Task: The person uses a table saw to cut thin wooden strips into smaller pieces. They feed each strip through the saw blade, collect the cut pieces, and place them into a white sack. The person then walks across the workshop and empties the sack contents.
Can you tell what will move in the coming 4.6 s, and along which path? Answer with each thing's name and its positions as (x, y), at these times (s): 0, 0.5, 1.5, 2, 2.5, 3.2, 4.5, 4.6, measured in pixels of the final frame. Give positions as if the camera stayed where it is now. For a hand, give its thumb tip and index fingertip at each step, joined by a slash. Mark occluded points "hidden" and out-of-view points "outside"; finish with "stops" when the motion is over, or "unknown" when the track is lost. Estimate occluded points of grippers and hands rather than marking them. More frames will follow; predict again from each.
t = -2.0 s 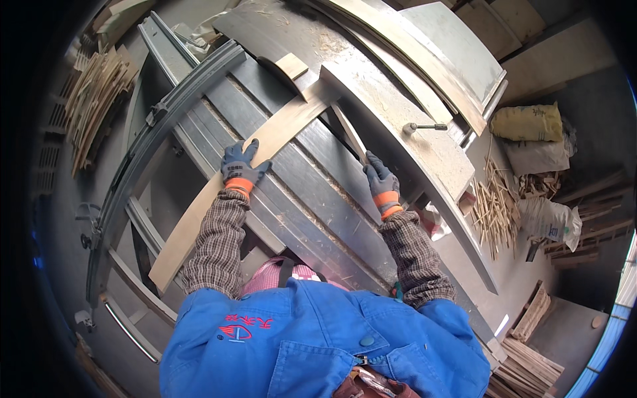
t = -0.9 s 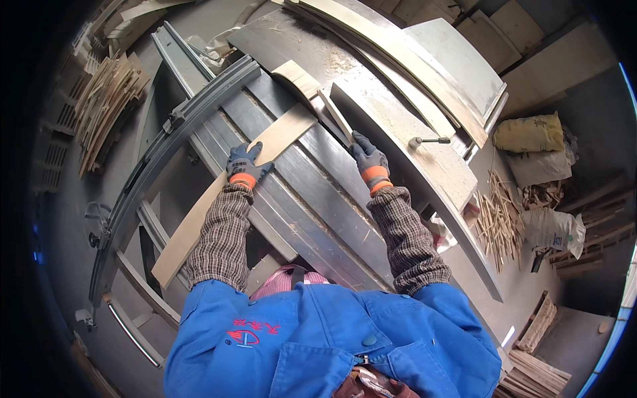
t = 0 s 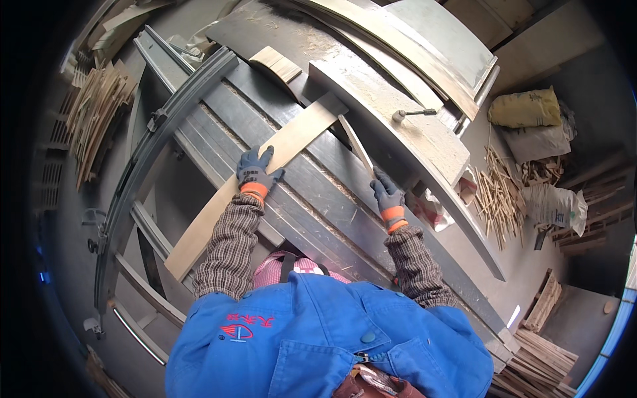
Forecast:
long thin wooden strip: (249, 176) (245, 170) (234, 162) (229, 157) (228, 188) (257, 169) (228, 157) (228, 158)
wooden push stick: (357, 146) (352, 137) (339, 123) (332, 118) (360, 138) (354, 142) (307, 83) (310, 81)
left hand: (282, 172)/(270, 149) (277, 164)/(265, 143) (267, 153)/(255, 133) (262, 147)/(251, 127) (271, 169)/(260, 147) (281, 173)/(270, 152) (258, 150)/(249, 131) (257, 150)/(248, 131)
right hand: (373, 184)/(375, 172) (372, 169)/(372, 157) (359, 153)/(359, 143) (348, 145)/(350, 134) (374, 179)/(377, 166) (370, 178)/(372, 166) (328, 115)/(330, 105) (327, 111)/(329, 101)

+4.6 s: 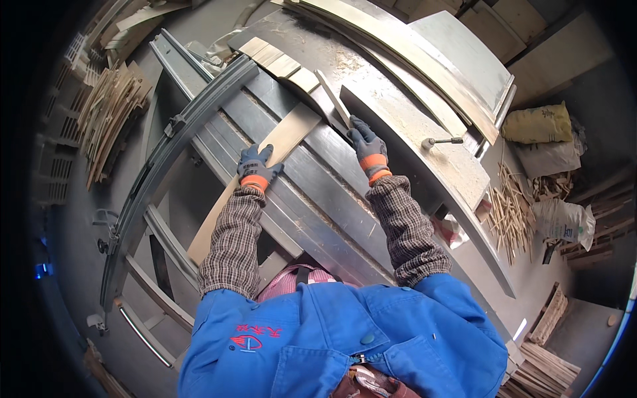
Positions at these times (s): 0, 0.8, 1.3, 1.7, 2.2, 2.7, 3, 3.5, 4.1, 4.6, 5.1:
long thin wooden strip: (249, 174) (290, 184) (289, 176) (280, 169) (275, 164) (255, 166) (272, 189) (297, 171) (295, 164) (288, 159) (281, 151)
wooden push stick: (334, 99) (381, 172) (377, 159) (369, 151) (362, 144) (325, 95) (371, 163) (377, 168) (376, 157) (369, 151) (361, 141)
small wooden block: hidden hidden hidden hidden hidden (315, 94) (297, 77) stops
left hand: (279, 167)/(269, 147) (306, 195)/(294, 169) (308, 184)/(295, 163) (299, 176)/(287, 156) (294, 168)/(281, 148) (285, 163)/(271, 143) (305, 187)/(293, 164) (307, 189)/(293, 160) (307, 183)/(297, 161) (299, 176)/(291, 155) (292, 168)/(283, 147)
right hand: (352, 131)/(353, 120) (396, 210)/(397, 199) (393, 192)/(394, 180) (387, 181)/(387, 170) (379, 175)/(379, 164) (342, 129)/(344, 116) (386, 207)/(389, 194) (393, 204)/(394, 192) (393, 189)/(394, 176) (385, 182)/(387, 170) (378, 171)/(378, 159)

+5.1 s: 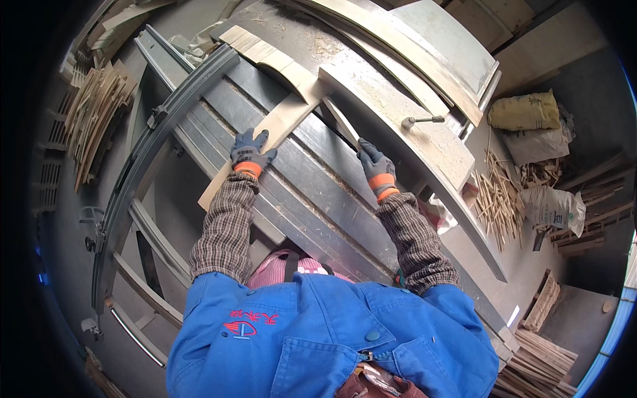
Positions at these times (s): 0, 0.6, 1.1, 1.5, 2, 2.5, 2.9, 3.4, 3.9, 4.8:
long thin wooden strip: (263, 136) (259, 170) (287, 156) (288, 143) (284, 140) (278, 135) (274, 131) (250, 130) (300, 142) (299, 130)
wooden push stick: (342, 123) (354, 124) (365, 159) (360, 140) (357, 137) (351, 130) (346, 125) (326, 97) (367, 170) (357, 141)
small wooden block: hidden hidden hidden hidden hidden hidden hidden (294, 76) (275, 46) (275, 46)
left hand: (274, 152)/(265, 132) (276, 180)/(268, 157) (293, 178)/(279, 150) (296, 164)/(282, 142) (294, 161)/(279, 139) (286, 154)/(272, 133) (281, 148)/(268, 128) (263, 142)/(249, 123) (317, 153)/(302, 122) (296, 162)/(283, 141)
right hand: (360, 153)/(361, 142) (369, 166)/(373, 153) (381, 199)/(383, 186) (375, 175)/(378, 162) (374, 172)/(374, 161) (369, 163)/(370, 151) (365, 156)/(365, 145) (343, 127)/(346, 116) (384, 209)/(385, 195) (376, 175)/(377, 163)

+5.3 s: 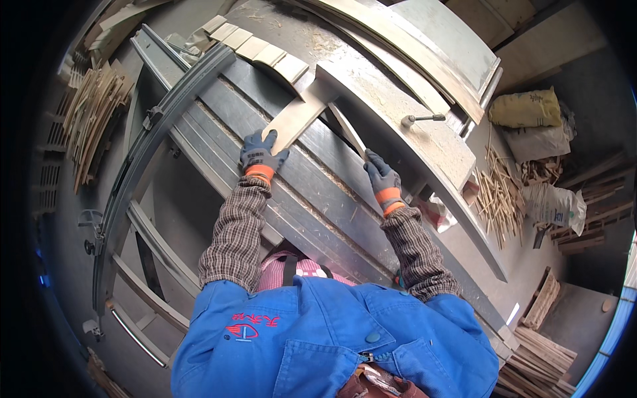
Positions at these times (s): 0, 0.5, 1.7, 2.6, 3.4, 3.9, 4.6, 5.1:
long thin wooden strip: (291, 123) (268, 117) (308, 126) (296, 113) (317, 135) (322, 121) (316, 112) (306, 103)
wooden push stick: (348, 131) (316, 95) (356, 146) (343, 130) (360, 172) (360, 146) (359, 139) (345, 128)
small wooden block: hidden (291, 67) (257, 49) stops
left hand: (285, 152)/(273, 132) (270, 139)/(258, 120) (303, 157)/(290, 135) (288, 144)/(276, 123) (318, 157)/(299, 127) (322, 153)/(297, 129) (310, 140)/(291, 119) (298, 130)/(280, 111)
right hand: (368, 165)/(368, 153) (335, 122)/(337, 112) (374, 183)/(375, 172) (363, 164)/(363, 152) (382, 214)/(383, 201) (378, 186)/(381, 173) (379, 175)/(379, 163) (366, 163)/(366, 152)

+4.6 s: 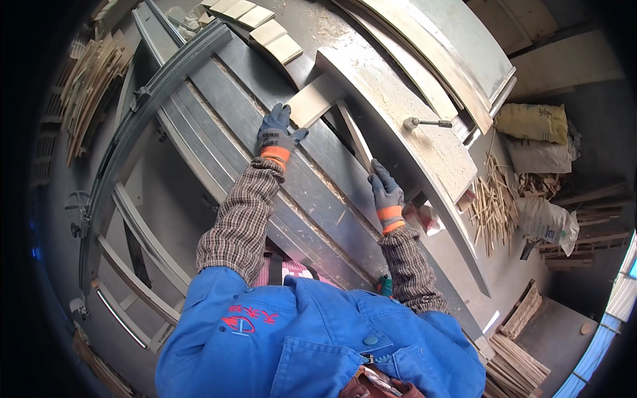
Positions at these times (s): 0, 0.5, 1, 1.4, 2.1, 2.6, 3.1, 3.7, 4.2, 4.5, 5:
long thin wooden strip: (314, 101) (304, 91) (271, 85) (292, 151) (478, 229) hidden hidden hidden hidden hidden hidden
wooden push stick: (356, 136) (343, 123) (326, 85) (333, 198) (333, 206) (333, 206) (331, 192) (358, 156) (320, 190) (305, 193) (308, 197)
left hand: (304, 131)/(285, 107) (293, 119)/(276, 97) (270, 102)/(257, 81) (289, 177)/(277, 146) (270, 214)/(267, 196) (235, 223)/(226, 210) (243, 228)/(235, 228) (243, 225)/(240, 228) (243, 223)/(241, 227) (242, 221)/(241, 224) (243, 216)/(243, 220)
right hand: (373, 178)/(375, 164) (361, 164)/(363, 151) (339, 118)/(344, 107) (345, 219)/(353, 208) (475, 237)/(474, 235) (393, 225)/(400, 218) (341, 230)/(351, 222) (376, 195)/(373, 189) (342, 226)/(349, 214) (330, 232)/(335, 216) (329, 232)/(334, 215)

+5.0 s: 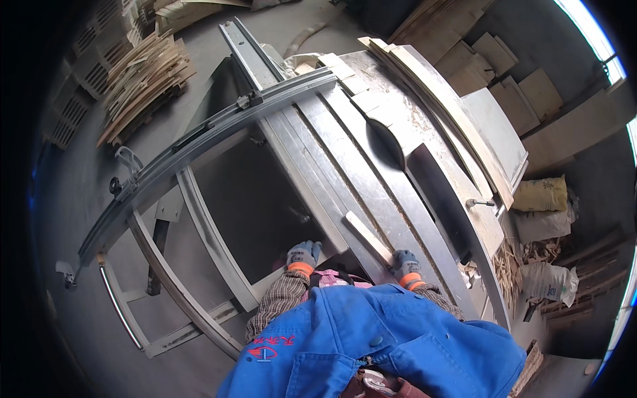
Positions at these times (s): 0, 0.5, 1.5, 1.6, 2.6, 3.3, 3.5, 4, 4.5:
small wooden block: (355, 86) (355, 86) (366, 91) (365, 90) (350, 76) (336, 53) (329, 50) hidden hidden
left hand: (318, 243)/(312, 248) (308, 246)/(304, 247) (200, 216)/(184, 216) (200, 216)/(183, 215) (201, 220)/(183, 218) (202, 220)/(184, 217) (202, 220)/(184, 217) (201, 219)/(182, 217) (199, 216)/(181, 218)
right hand: (389, 269)/(394, 255) (370, 230)/(378, 217) (370, 105)/(386, 89) (368, 104)/(385, 86) (352, 94)/(367, 73) (336, 67)/(348, 48) (329, 63)/(342, 43) (356, 49)/(360, 39) (426, 132)/(422, 123)

